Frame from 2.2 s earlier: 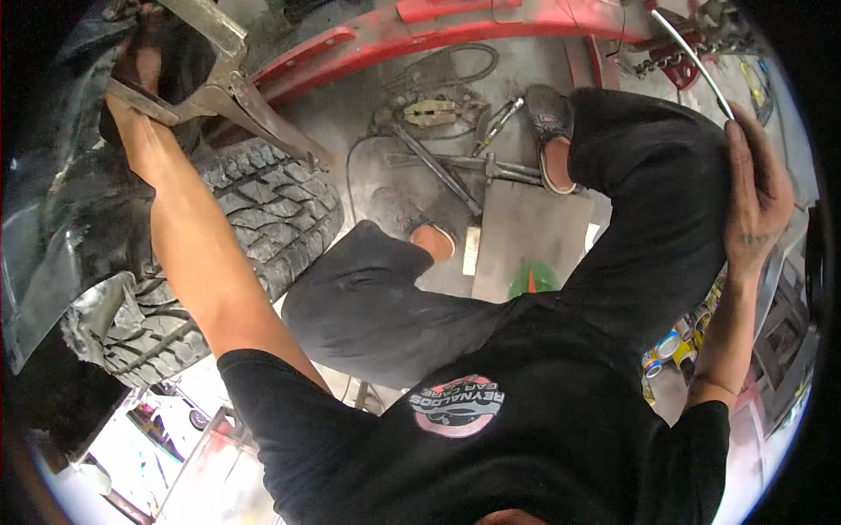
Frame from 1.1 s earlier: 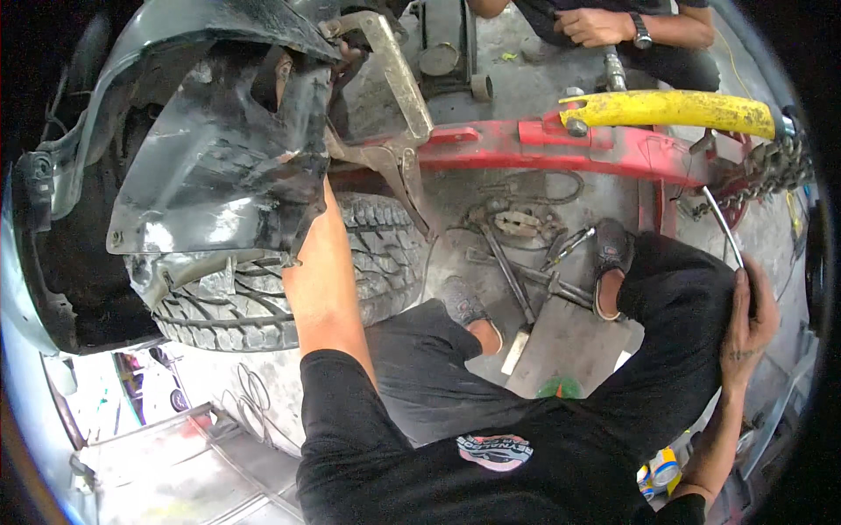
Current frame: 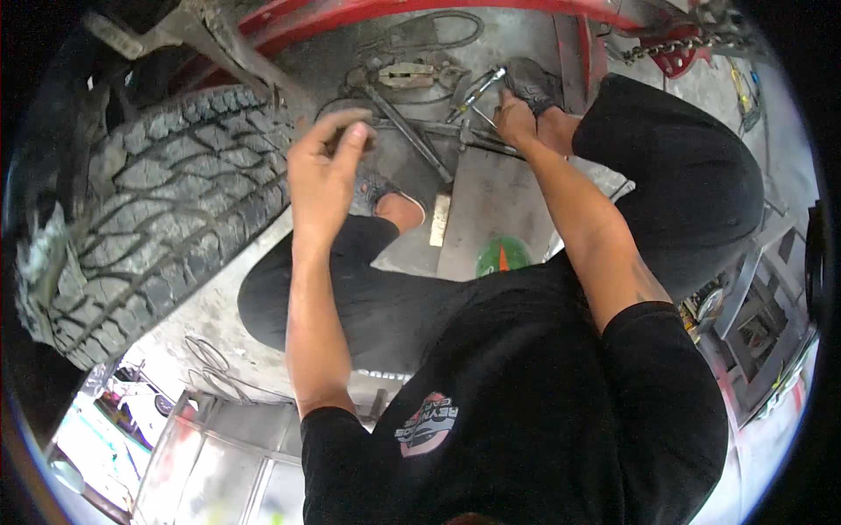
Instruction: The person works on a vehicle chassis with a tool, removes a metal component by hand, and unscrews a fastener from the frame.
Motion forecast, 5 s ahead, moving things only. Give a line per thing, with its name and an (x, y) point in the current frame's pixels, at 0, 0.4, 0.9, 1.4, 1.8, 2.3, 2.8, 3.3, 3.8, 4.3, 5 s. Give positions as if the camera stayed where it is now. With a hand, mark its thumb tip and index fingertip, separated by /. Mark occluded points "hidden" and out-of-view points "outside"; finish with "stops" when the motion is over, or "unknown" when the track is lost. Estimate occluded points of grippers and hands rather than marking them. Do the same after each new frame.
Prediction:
chrome ratchet wrench: (478, 91) (473, 89) (525, 78) (772, 317) (712, 220) (745, 213) (761, 197) (761, 181) (752, 434) outside outside
chrome deep socket: hidden hidden hidden hidden hidden hidden (486, 148) (479, 123) (466, 82) (321, 278) (398, 231)
left hand: (360, 124)/(367, 114) (424, 149)/(415, 134) (407, 139)/(401, 124) (318, 332)/(345, 305) outside (465, 131)/(448, 117) (485, 149)/(465, 141) (498, 150)/(481, 144) (454, 82)/(460, 79) (331, 332)/(265, 163) (336, 208)/(348, 168)
right hand: (496, 112)/(500, 98) (486, 74)/(500, 64) outside unknown

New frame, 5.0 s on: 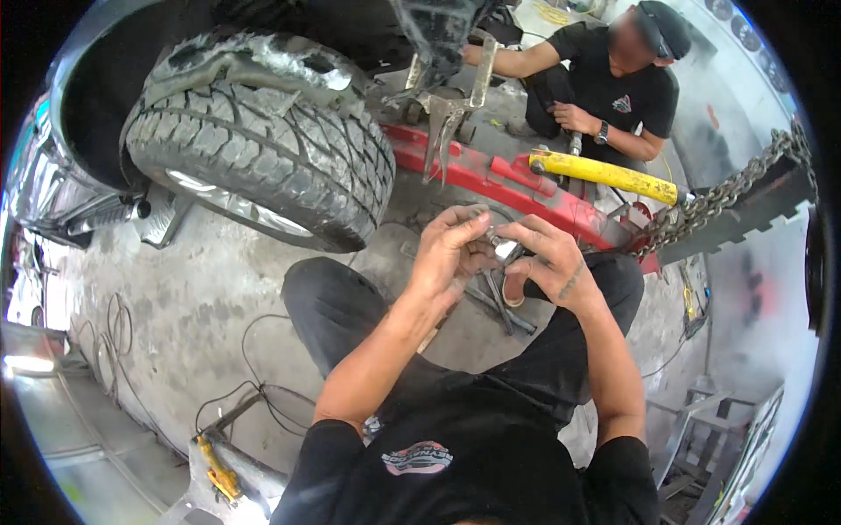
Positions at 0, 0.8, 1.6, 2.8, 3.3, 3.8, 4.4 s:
chrome ratchet wrench: (507, 262) (539, 257) (352, 78) (424, 16) outside hidden hidden
chrome deep socket: (490, 236) (520, 204) hidden hidden hidden (434, 29) (431, 31)
left hand: (482, 209)/(482, 208) (513, 184)/(510, 180) (321, 71)/(351, 55) (434, 28)/(438, 25) (432, 27)/(441, 26) (414, 29)/(428, 27) (422, 32)/(431, 29)
right hand: (513, 270)/(505, 229) (534, 246)/(534, 204) (374, 85)/(314, 40) (418, 24)/(407, 23) (442, 12)/(433, 15) (416, 22)/(408, 18) (404, 31)/(405, 17)

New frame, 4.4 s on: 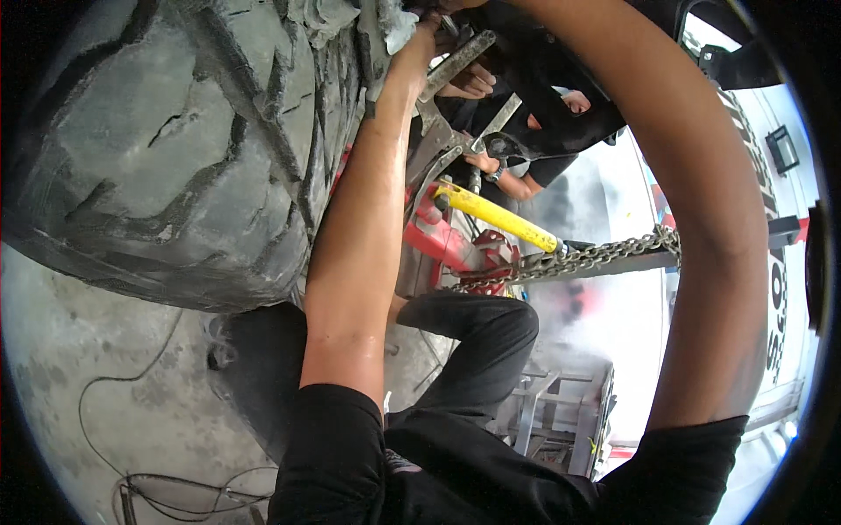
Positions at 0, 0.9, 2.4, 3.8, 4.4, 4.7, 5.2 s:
chrome ratchet wrench: hidden hidden (689, 185) (401, 229) (357, 244) (355, 241) (336, 236)
chrome deep socket: (448, 24) (459, 20) (653, 146) hidden hidden hidden hidden
locking C-clamp pliers: (442, 136) (442, 136) (442, 136) (418, 135) (407, 132) (401, 128) (428, 135)
left hand: (428, 14)/(435, 17) (435, 6)/(443, 11) (639, 73)/(637, 75) (438, 169)/(401, 129) (393, 181)/(361, 161) (391, 178)/(358, 157) (358, 167)/(322, 147)
right hand: (434, 8)/outside (447, 3)/outside (669, 173)/(694, 137) (381, 192)/(376, 180) (373, 185)/(367, 185) (371, 180)/(363, 178) (413, 183)/(397, 167)

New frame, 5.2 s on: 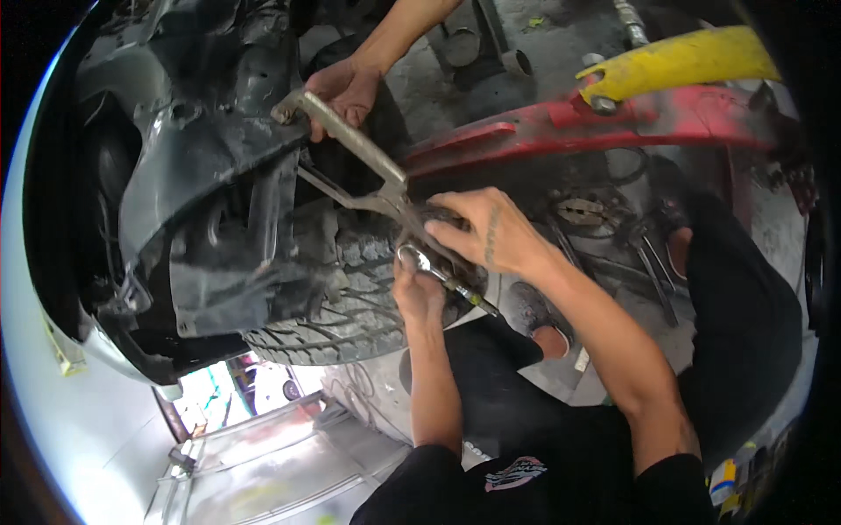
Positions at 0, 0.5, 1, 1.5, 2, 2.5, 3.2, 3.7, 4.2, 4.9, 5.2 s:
chrome ratchet wrench: (449, 282) (447, 242) (447, 248) (480, 263) (630, 267) (618, 315) hidden hidden hidden hidden hidden
locking C-clamp pliers: (392, 199) (388, 256) (389, 259) (437, 186) (452, 148) (445, 139) (447, 128) (454, 127) stops
left hand: (402, 253)/(412, 223) (424, 255)/(441, 237) (426, 258)/(443, 244) (465, 238)/(462, 223) (631, 261)/(622, 254) (622, 256)/(618, 250) (362, 206)/(369, 173) (304, 125)/(292, 104) (329, 67)/(308, 65) (305, 101)/(296, 77) (306, 109)/(308, 76)
right hand: (438, 227)/(441, 204) (449, 281)/(438, 238) (451, 283)/(438, 239) (460, 257)/(451, 219) (461, 228)/(465, 219) (461, 223)/(465, 209) (470, 219)/(471, 209) (476, 231)/(477, 218) (466, 227)/(470, 218) stops

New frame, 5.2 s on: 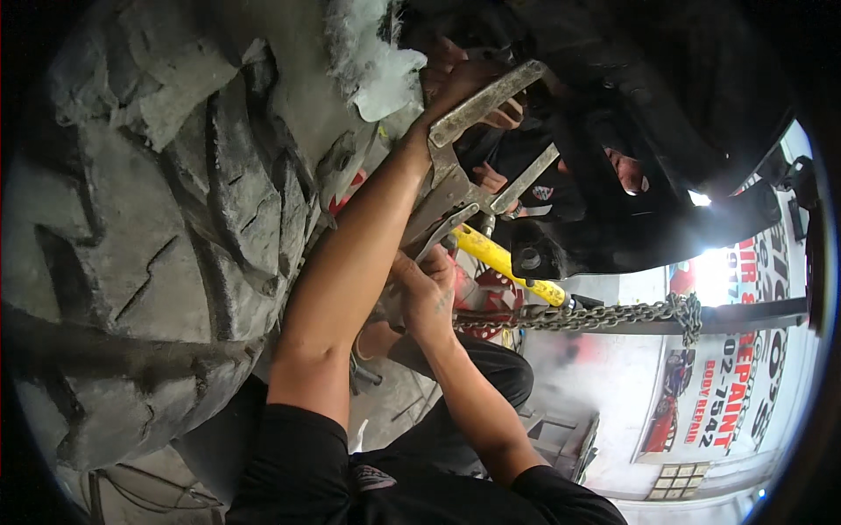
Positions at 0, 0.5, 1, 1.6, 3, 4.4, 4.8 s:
locking C-clamp pliers: (453, 188) (450, 182) (456, 182) (456, 192) (456, 188) (359, 349) (378, 305)
left hand: (499, 63)/(523, 78) (460, 198)/(450, 193) (461, 189)/(449, 186) (470, 68)/(486, 73) (520, 64)/(527, 78) (533, 72)/(532, 81) (528, 68)/(524, 71)
right hand: (394, 248)/(391, 242) (391, 234)/(387, 235) (415, 235)/(393, 217) (434, 246)/(405, 234) (456, 288)/(405, 255) (369, 374)/(360, 374) (381, 321)/(387, 305)

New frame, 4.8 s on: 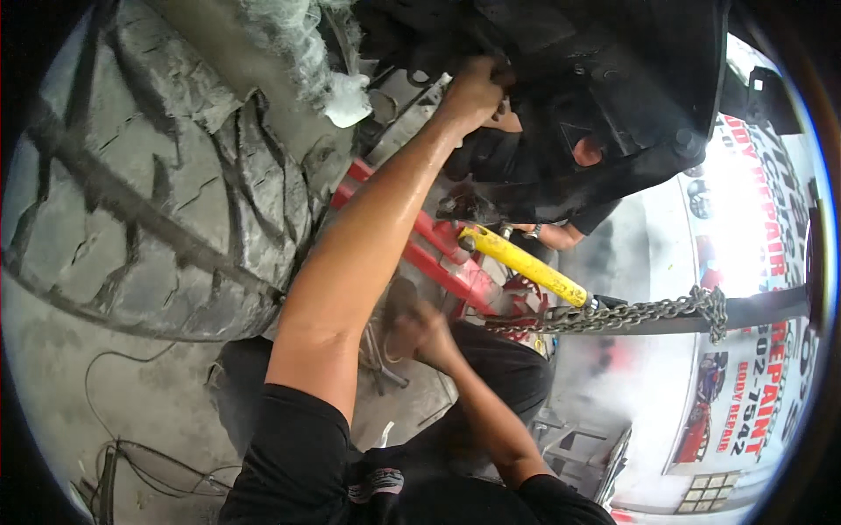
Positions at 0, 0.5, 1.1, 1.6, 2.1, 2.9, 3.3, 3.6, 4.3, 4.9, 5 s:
black sheet-metal body panel: (572, 186) (594, 201) (577, 199) (564, 193) (602, 204) (585, 202) (584, 201) (577, 195) (575, 196) (584, 195) (586, 196)
right hand: (404, 320)/(410, 305) (588, 205)/(558, 165) (571, 205)/(555, 169) (532, 202)/(537, 168) (595, 212)/(571, 170) (572, 205)/(558, 167) (574, 209)/(553, 166) (521, 199)/(544, 166) (560, 199)/(547, 163) (566, 209)/(547, 166) (571, 198)/(556, 165)

